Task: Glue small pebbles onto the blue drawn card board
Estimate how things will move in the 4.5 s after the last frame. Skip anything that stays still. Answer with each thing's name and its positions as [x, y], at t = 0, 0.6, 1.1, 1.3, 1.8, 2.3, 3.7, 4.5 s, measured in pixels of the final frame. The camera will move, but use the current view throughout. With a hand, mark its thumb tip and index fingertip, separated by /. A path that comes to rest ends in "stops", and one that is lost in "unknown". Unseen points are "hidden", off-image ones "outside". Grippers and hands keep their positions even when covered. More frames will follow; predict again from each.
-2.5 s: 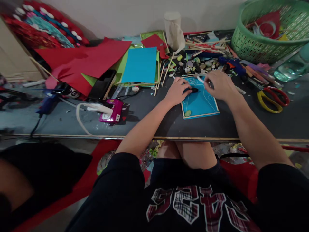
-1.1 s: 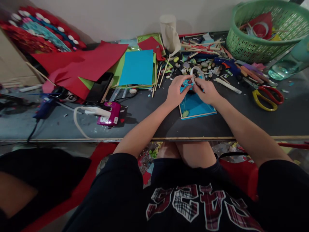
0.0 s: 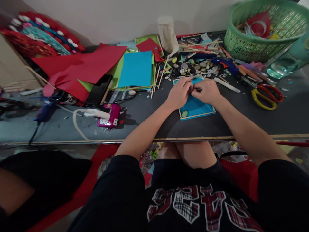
white tape roll: hidden hidden [198, 74] [200, 73] [211, 70] [207, 89] [213, 88] [213, 88]
left hand: [189, 88]/[191, 89] [191, 89]/[193, 87] [189, 90]/[192, 89] [188, 92]/[193, 90] [186, 84]/[186, 77] [186, 84]/[186, 80] [189, 94]/[190, 92] [189, 95]/[189, 92]
right hand: [193, 92]/[200, 93] [194, 89]/[202, 93] [193, 88]/[195, 92] [191, 88]/[193, 91] [200, 78]/[200, 83] [194, 85]/[199, 88] [190, 89]/[192, 91] [188, 89]/[191, 90]

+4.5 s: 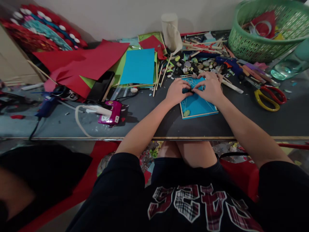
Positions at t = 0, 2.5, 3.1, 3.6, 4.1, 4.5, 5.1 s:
black smartphone: [102, 86] hidden [113, 80] [113, 78] [113, 79] [111, 78] [109, 78]
right hand: [191, 88]/[193, 89] [189, 91]/[187, 90] [189, 91]/[187, 90] [189, 91]/[187, 91] [189, 95]/[187, 92] [192, 97]/[189, 84] [203, 88]/[206, 87]

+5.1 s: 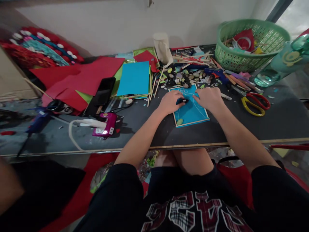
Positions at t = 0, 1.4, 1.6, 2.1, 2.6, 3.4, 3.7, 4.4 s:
black oblong pebble: [182, 101] [183, 93] [182, 93] [183, 95] [183, 95] [183, 95] [183, 94] [184, 96]
left hand: [184, 104]/[184, 100] [186, 96]/[185, 90] [186, 94]/[183, 91] [185, 97]/[184, 93] [185, 98]/[185, 94] [187, 96]/[184, 93] [186, 95]/[183, 93] [182, 93]/[186, 95]
right hand: [194, 96]/[198, 95] [185, 96]/[184, 82] [185, 96]/[182, 84] [189, 99]/[182, 87] [189, 100]/[182, 90] [189, 97]/[183, 85] [186, 95]/[184, 86] [181, 100]/[182, 86]

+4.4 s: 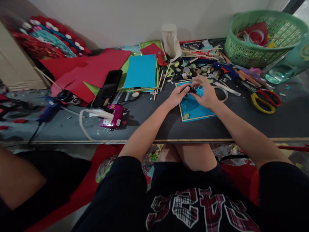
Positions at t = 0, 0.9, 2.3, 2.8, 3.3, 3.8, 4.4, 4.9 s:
right hand: [188, 94]/[190, 80] [188, 95]/[192, 81] [188, 96]/[190, 87] [188, 94]/[193, 86] [187, 96]/[192, 86] [187, 95]/[192, 83] [190, 94]/[190, 87] [189, 95]/[192, 85]

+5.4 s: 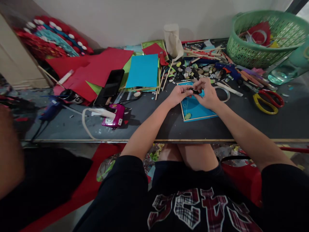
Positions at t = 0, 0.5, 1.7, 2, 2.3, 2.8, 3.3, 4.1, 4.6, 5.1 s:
black oblong pebble: [196, 92] [196, 92] [195, 91] [192, 87] [192, 87] [192, 88] [191, 89] [192, 87] [186, 83] [188, 92]
left hand: [194, 91]/[196, 90] [194, 92]/[196, 91] [195, 91]/[196, 88] [193, 90]/[192, 85] [191, 91]/[192, 85] [192, 92]/[193, 86] [191, 93]/[192, 87] [192, 86]/[191, 85] [187, 82]/[188, 82] [198, 93]/[193, 92]
right hand: [190, 95]/[194, 85] [191, 95]/[193, 84] [192, 94]/[192, 90] [193, 90]/[193, 87] [194, 88]/[193, 89] [196, 89]/[193, 88] [194, 91]/[192, 89] [215, 79]/[214, 77] [201, 83]/[200, 85] [189, 91]/[192, 96]

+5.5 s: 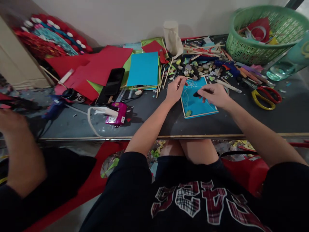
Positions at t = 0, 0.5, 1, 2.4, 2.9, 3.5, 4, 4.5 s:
black oblong pebble: [197, 94] [196, 110] [194, 112] hidden hidden hidden hidden [194, 112]
left hand: [185, 77]/[189, 79] [186, 86]/[191, 87] [185, 87]/[190, 88] [183, 85]/[186, 84] [183, 86]/[185, 84] [183, 87]/[185, 85] [180, 87]/[185, 84] [179, 87]/[185, 83]
right hand: [194, 90]/[198, 98] [191, 110]/[198, 115] [192, 112]/[196, 116] [169, 114]/[166, 95] [173, 104]/[174, 87] [175, 106]/[177, 90] [179, 103]/[185, 89] [218, 97]/[221, 90]

